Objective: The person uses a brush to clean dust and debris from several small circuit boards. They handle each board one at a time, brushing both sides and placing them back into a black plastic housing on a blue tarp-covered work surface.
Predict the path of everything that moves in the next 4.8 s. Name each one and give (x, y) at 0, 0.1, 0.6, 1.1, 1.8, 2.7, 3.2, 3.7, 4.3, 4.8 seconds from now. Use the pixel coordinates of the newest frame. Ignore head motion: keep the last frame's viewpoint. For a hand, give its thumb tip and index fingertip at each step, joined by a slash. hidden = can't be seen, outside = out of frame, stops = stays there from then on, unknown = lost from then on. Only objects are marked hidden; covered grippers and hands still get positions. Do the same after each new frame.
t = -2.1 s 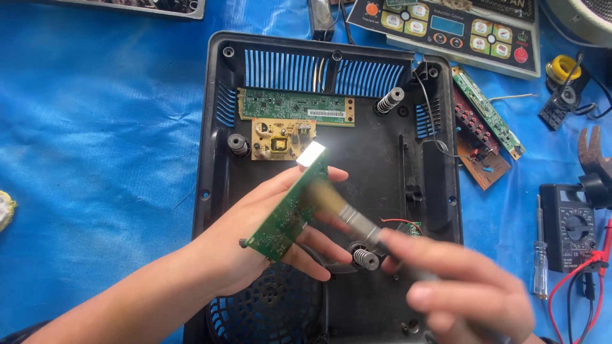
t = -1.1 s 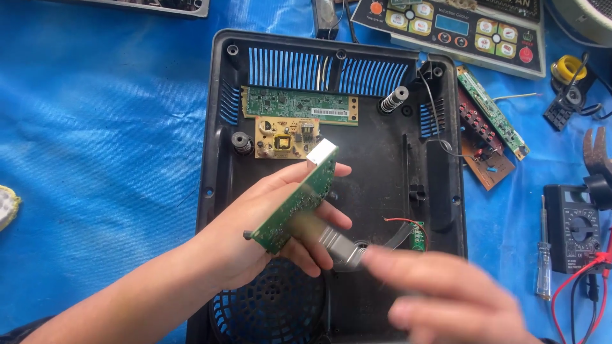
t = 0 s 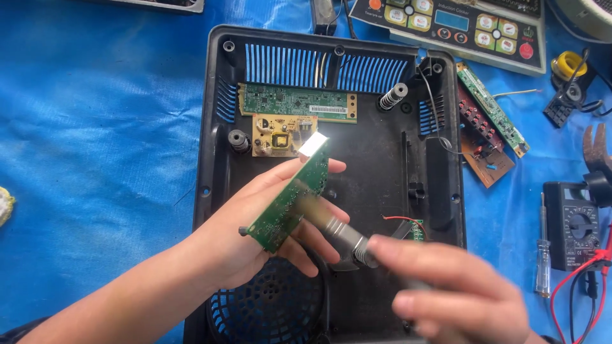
square green circuit board with ports: (289, 199) (288, 198) (289, 202) (289, 200) (289, 201) (289, 201) (279, 189) (239, 165) (233, 162) (281, 196)
paintbrush with black handle: (382, 260) (374, 267) (403, 244) (396, 249) (360, 298) (376, 263) (366, 261) (343, 294) (346, 306) (372, 266)
left hand: (316, 173)/(344, 166) (312, 174)/(340, 164) (320, 176)/(350, 173) (316, 174)/(346, 172) (313, 175)/(345, 178) (310, 169)/(342, 174) (304, 171)/(327, 161) (266, 148)/(284, 132) (260, 149)/(280, 127) (320, 201)/(335, 167)
right hand: (424, 324)/(396, 305) (411, 342)/(386, 313) (442, 306)/(411, 288) (436, 306)/(409, 292) outside/(369, 330) outside/(401, 319) (407, 335)/(386, 308) (369, 341)/(338, 327) (427, 333)/(346, 303) (401, 338)/(385, 318)

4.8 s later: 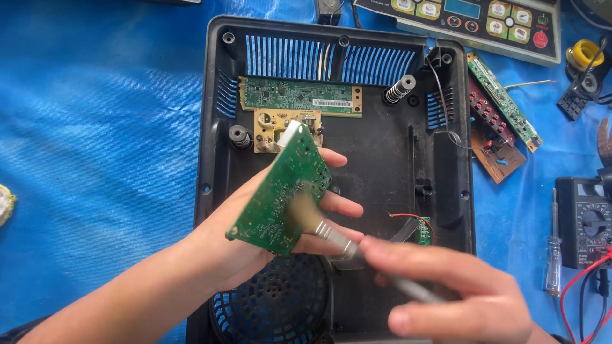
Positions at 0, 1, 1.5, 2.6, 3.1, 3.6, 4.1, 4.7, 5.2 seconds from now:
square green circuit board with ports: (284, 194) (291, 200) (284, 191) (282, 189) (285, 193) (300, 208) (304, 207) (303, 209) (296, 207)
paintbrush with black handle: (378, 267) (374, 298) (396, 270) (410, 244) (431, 239) (399, 298) (387, 307) (403, 287) (384, 304)
left hand: (323, 199)/(339, 164) (316, 173)/(350, 165) (306, 168)/(342, 146) (310, 167)/(340, 146) (317, 169)/(347, 152) (330, 193)/(359, 173) (328, 188)/(358, 182) (326, 178)/(355, 176) (328, 187)/(354, 176)
right hand: (408, 341)/(392, 321) outside/(401, 334) (448, 330)/(422, 305) (438, 287)/(415, 273) (463, 297)/(441, 280) (434, 335)/(398, 286) (501, 333)/(400, 319) outside/(440, 337) outside/(392, 294)

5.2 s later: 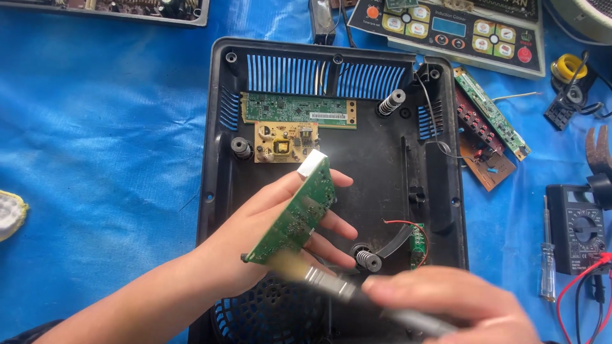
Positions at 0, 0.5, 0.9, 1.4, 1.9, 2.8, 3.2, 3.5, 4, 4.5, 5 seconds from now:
paintbrush with black handle: (378, 304) (380, 296) (401, 259) (417, 248) (386, 278) (406, 255) (380, 295) (390, 282) (378, 299) (377, 299) (396, 277)
left hand: (323, 194)/(349, 184) (315, 183)/(351, 180) (319, 186)/(350, 173) (320, 184)/(353, 177) (317, 191)/(347, 174) (319, 184)/(346, 172) (321, 192)/(352, 182) (321, 188)/(351, 180) (312, 179)/(346, 176) (323, 188)/(349, 182) (324, 200)/(350, 193)
right hand: outside/(386, 295) outside/(412, 336) (437, 321)/(423, 311) (457, 289)/(442, 289) (452, 336)/(422, 322) (448, 291)/(430, 297) outside/(414, 332) (449, 336)/(426, 318) outside/(410, 333) outside/(410, 335) outside/(434, 336)

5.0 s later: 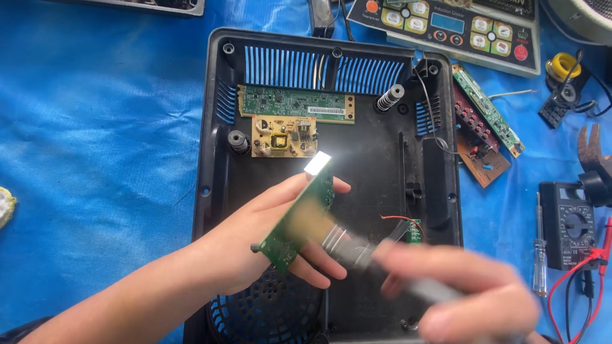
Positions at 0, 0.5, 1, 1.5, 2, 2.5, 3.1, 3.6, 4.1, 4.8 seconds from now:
square green circuit board with ports: (298, 216) (302, 222) (297, 215) (294, 221) (292, 220) (285, 214) (281, 204) (281, 201) (328, 205) (339, 200)
paintbrush with black handle: (397, 273) (423, 250) (378, 300) (409, 263) (429, 250) (418, 247) (415, 251) (421, 255) (470, 245) (397, 271)
left hand: (324, 197)/(349, 190) (329, 192)/(356, 197) (330, 195)/(346, 193) (323, 187)/(350, 196) (324, 202)/(360, 197) (315, 188)/(355, 190) (301, 166)/(343, 170) (311, 171)/(342, 169) (299, 182)/(317, 141) (309, 181)/(320, 131)
right hand: (454, 340)/(434, 332) (472, 299)/(466, 298) outside/(411, 333) (455, 305)/(432, 310) (451, 299)/(435, 311) (460, 287)/(446, 288) (465, 297)/(434, 285) (449, 290)/(432, 274) (571, 320)/(520, 276) (428, 306)/(411, 290)

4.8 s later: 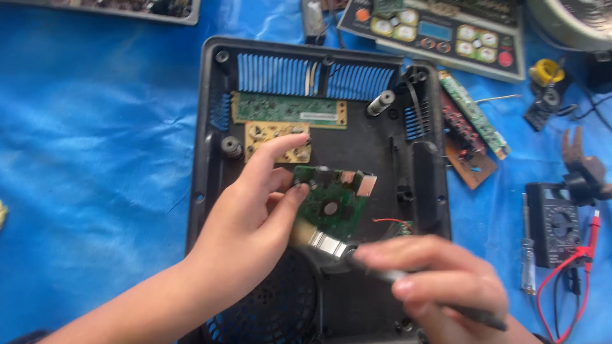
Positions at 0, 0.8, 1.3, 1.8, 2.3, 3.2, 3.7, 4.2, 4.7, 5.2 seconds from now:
square green circuit board with ports: (331, 204) (328, 174) (316, 165) (305, 148) (302, 142) (315, 150) (316, 146) (326, 166) (328, 173) (330, 176)
paintbrush with black handle: (387, 272) (391, 267) (437, 244) (403, 236) (398, 246) (382, 290) (423, 246) (370, 273) (418, 237) (440, 229)
left hand: (300, 187)/(311, 138) (296, 182)/(286, 174) (286, 177)/(270, 170) (279, 175)/(256, 161) (269, 169)/(249, 155) (281, 174)/(265, 166) (280, 175)/(263, 166) (294, 186)/(286, 176) (301, 197)/(298, 183) (300, 194)/(297, 183)
right hand: (418, 305)/(401, 291) (415, 298)/(395, 274) (476, 265)/(462, 257) (424, 272)/(407, 265) (422, 288)/(399, 276) (408, 322)/(380, 303) (447, 285)/(429, 270) (398, 321)/(383, 305) (431, 268)/(422, 269) (450, 247)/(446, 242)

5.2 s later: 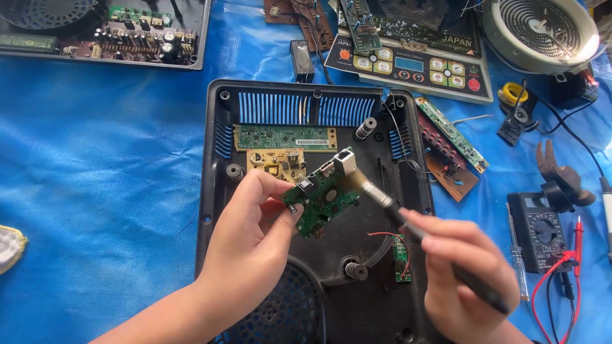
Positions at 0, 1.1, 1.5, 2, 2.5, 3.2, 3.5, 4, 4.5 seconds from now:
square green circuit board with ports: (323, 193) (319, 191) (339, 197) (354, 230) (366, 245) (363, 245) (360, 244) (359, 237) (360, 236)
paintbrush with black handle: (421, 235) (437, 256) (462, 252) (498, 264) (474, 261) (470, 222) (469, 233) (453, 202) (455, 207)
left hand: (297, 211)/(294, 200) (293, 203)/(289, 198) (295, 217)/(312, 201) (344, 280)/(369, 297) (333, 286)/(378, 305) (334, 286)/(373, 307) (330, 288)/(371, 304) (335, 286)/(369, 298) (340, 287)/(369, 299)
right hand: (430, 250)/(427, 246) (457, 265)/(453, 254) (513, 326)/(521, 314) (548, 249)/(545, 233) (523, 267)/(520, 246) (525, 208)/(505, 192) (523, 219)/(513, 183) (497, 198)/(479, 190) (487, 203)/(471, 197)

